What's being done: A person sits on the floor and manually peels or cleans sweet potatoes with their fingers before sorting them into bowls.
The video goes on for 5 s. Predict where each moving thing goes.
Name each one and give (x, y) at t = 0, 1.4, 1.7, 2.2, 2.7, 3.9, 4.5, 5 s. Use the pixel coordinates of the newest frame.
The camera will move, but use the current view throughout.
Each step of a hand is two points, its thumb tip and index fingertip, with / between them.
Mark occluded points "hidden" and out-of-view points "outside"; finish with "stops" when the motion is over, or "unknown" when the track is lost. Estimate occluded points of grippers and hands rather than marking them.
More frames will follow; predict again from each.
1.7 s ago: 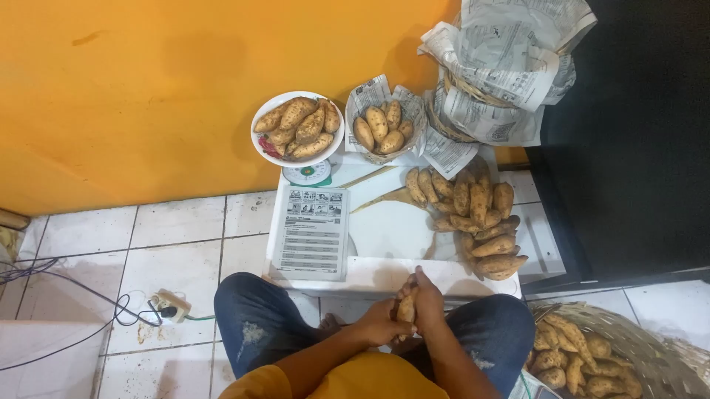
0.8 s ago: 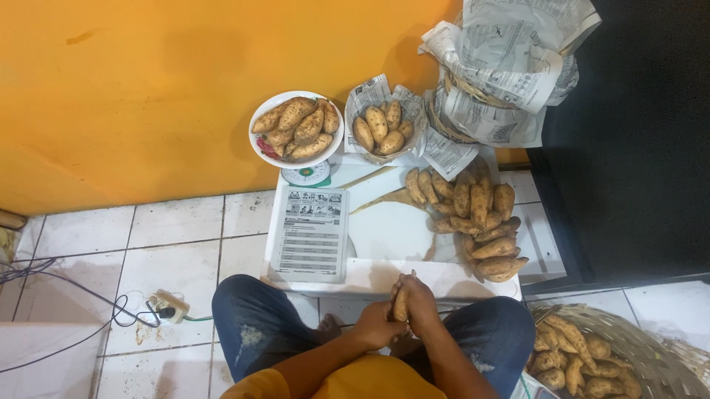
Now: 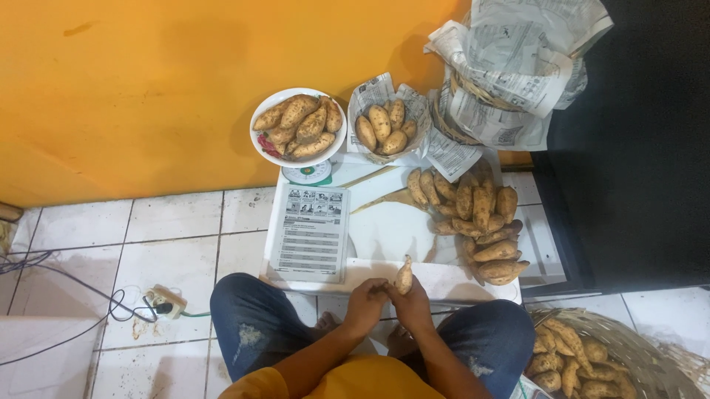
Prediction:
small tapered sweet potato: (404, 278) (384, 285) (407, 272) (423, 252) (412, 232) (417, 242) (410, 242) (399, 248)
left hand: (385, 295)/(387, 286) (371, 275)/(381, 275) (366, 273)/(368, 279) (366, 271)/(366, 289) (362, 264)/(360, 287) (363, 259)/(362, 279) (367, 259)/(365, 278) (372, 264)/(371, 274)
right hand: (387, 288)/(391, 285) (393, 278)/(375, 283) (402, 274)/(400, 271) (424, 224)/(421, 229) (428, 214)/(411, 217) (429, 216)/(410, 216) (409, 221)/(398, 217) (402, 228)/(399, 221)

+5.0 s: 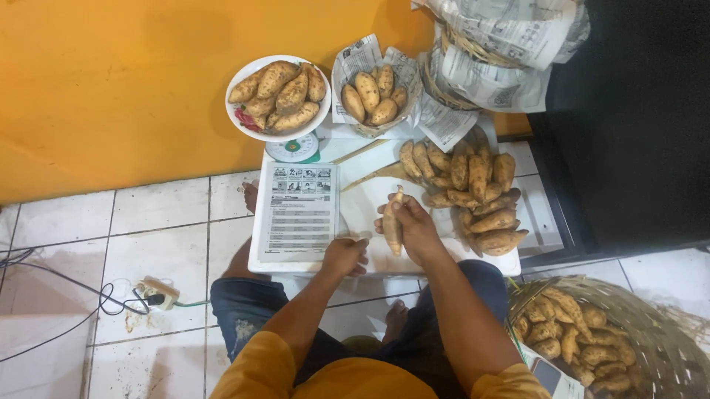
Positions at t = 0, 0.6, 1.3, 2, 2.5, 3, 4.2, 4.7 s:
small tapered sweet potato: (393, 225) (385, 261) (381, 271) (373, 276) (382, 270) (391, 244) (362, 249) (370, 251)
left hand: (366, 243)/(365, 254) (403, 286)/(398, 263) (402, 297)/(397, 269) (391, 291)/(386, 273) (386, 280)/(387, 277) (377, 262)/(372, 277) (352, 242)/(357, 242) (365, 249)/(363, 241)
right hand: (395, 204)/(391, 197) (368, 244)/(373, 257) (375, 239)/(384, 265) (367, 255)/(364, 270) (391, 247)/(375, 245) (389, 252)/(387, 234) (395, 256)/(391, 240) (405, 249)/(401, 240)

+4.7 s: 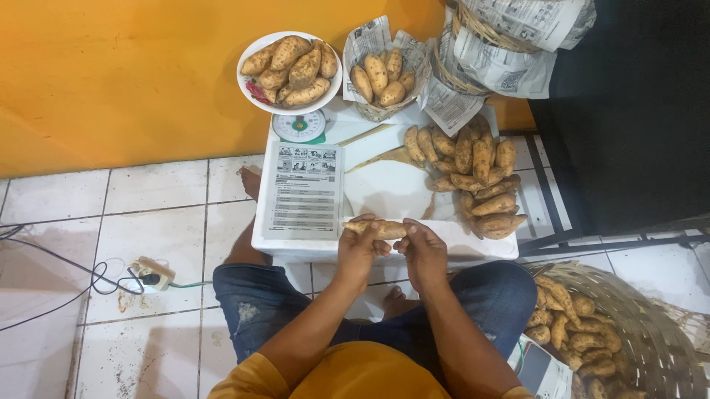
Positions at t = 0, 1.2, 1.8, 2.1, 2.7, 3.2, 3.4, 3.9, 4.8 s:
small tapered sweet potato: (378, 228) (399, 235) (409, 266) (405, 252) (411, 239) (406, 231) (405, 229) (412, 224) (403, 208)
left hand: (374, 225)/(372, 219) (411, 254)/(401, 244) (418, 291)/(404, 287) (409, 280)/(409, 266) (398, 256)/(396, 246) (392, 251)/(386, 239) (392, 251)/(385, 240) (391, 245)/(391, 244) (396, 243)/(392, 242)
right hand: (413, 228)/(408, 219) (402, 232)/(400, 219) (442, 219)/(435, 252) (422, 219)/(406, 231) (428, 219)/(416, 214) (422, 221)/(417, 210) (415, 220)/(414, 208) (416, 223)/(413, 209) (394, 230)/(396, 215)

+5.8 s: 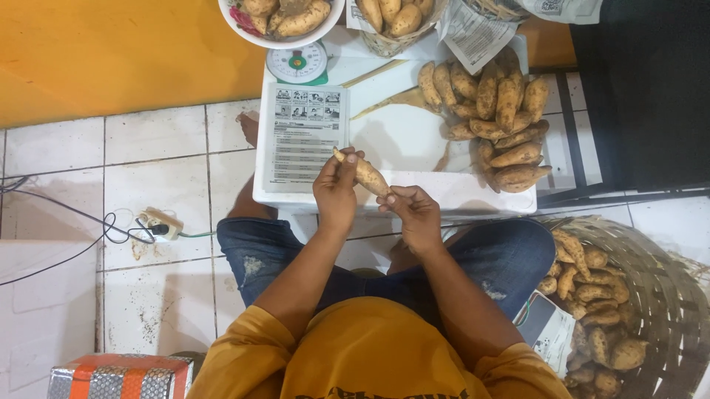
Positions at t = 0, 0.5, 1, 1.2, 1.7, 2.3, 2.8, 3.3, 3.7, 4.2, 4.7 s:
small tapered sweet potato: (367, 175) (367, 178) (377, 176) (397, 188) (407, 198) (418, 177) (413, 176) (379, 185) (371, 181) stops
left hand: (351, 157)/(352, 149) (348, 156)/(350, 147) (383, 178)/(374, 161) (395, 189)/(395, 179) (404, 197)/(407, 210) (409, 210)/(409, 200) (391, 197)/(389, 185) (384, 184)/(378, 179) (370, 169)/(362, 167) (375, 174)/(367, 167) (375, 175)/(367, 167)
right hand: (390, 197)/(391, 186) (392, 199)/(392, 195) (407, 190)/(405, 194) (416, 187)/(414, 171) (420, 186)/(414, 170) (424, 183)/(423, 168) (418, 186)/(419, 172) (389, 200)/(390, 184) (385, 202)/(387, 184) (388, 202)/(388, 188) (388, 201)/(388, 193)

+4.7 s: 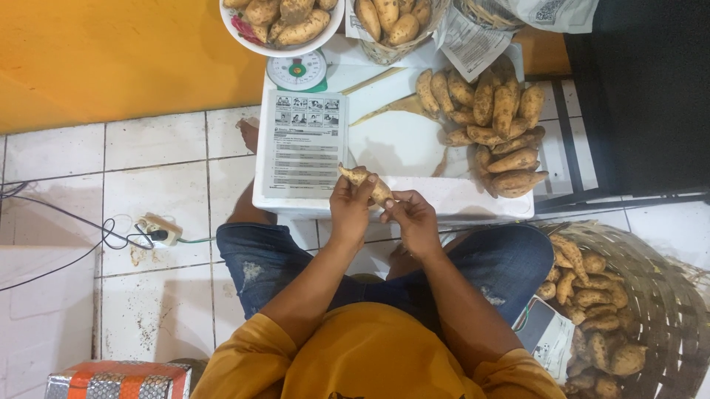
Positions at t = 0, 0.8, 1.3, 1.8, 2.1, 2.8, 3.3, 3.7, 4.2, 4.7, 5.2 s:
small tapered sweet potato: (372, 185) (368, 185) (368, 187) (375, 193) (374, 193) (376, 192) (391, 201) (399, 218) (407, 215) (408, 203) (397, 212)
left hand: (375, 178)/(367, 170) (382, 185)/(378, 183) (381, 187)/(375, 187) (387, 192)/(380, 190) (387, 193)/(380, 189) (391, 196)/(384, 189) (402, 219)/(398, 200) (413, 244)/(406, 229) (410, 249)/(407, 236) (410, 241)/(401, 220) (395, 203)/(397, 199)
right hand: (388, 203)/(388, 195) (388, 200)/(386, 197) (387, 199)/(386, 202) (402, 194)/(398, 198) (398, 195)/(393, 198) (397, 195)/(392, 195) (393, 197)/(396, 183) (412, 190)/(397, 200) (430, 186)/(416, 190) (411, 190)/(404, 183) (410, 195)/(399, 178)

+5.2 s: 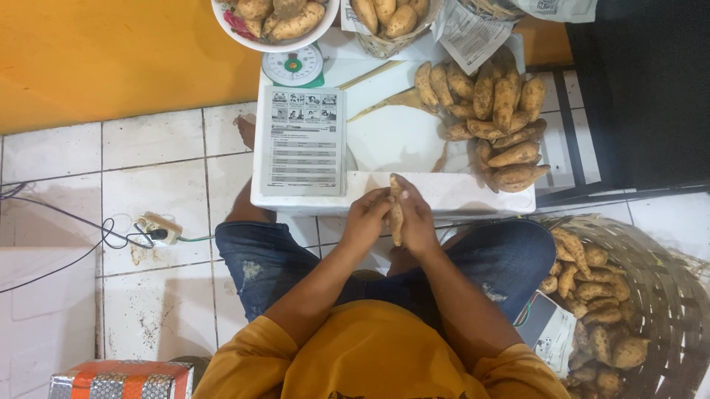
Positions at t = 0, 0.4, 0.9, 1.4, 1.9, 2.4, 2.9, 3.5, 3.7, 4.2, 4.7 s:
small tapered sweet potato: (396, 209) (389, 210) (371, 192) stops
left hand: (394, 200)/(396, 196) (390, 195)/(391, 198) (365, 177)/(360, 191) (375, 182)/(361, 196) stops
right hand: (409, 193)/(398, 175) (398, 193)/(388, 177) (377, 206)/(375, 190) (380, 204)/(379, 192) stops

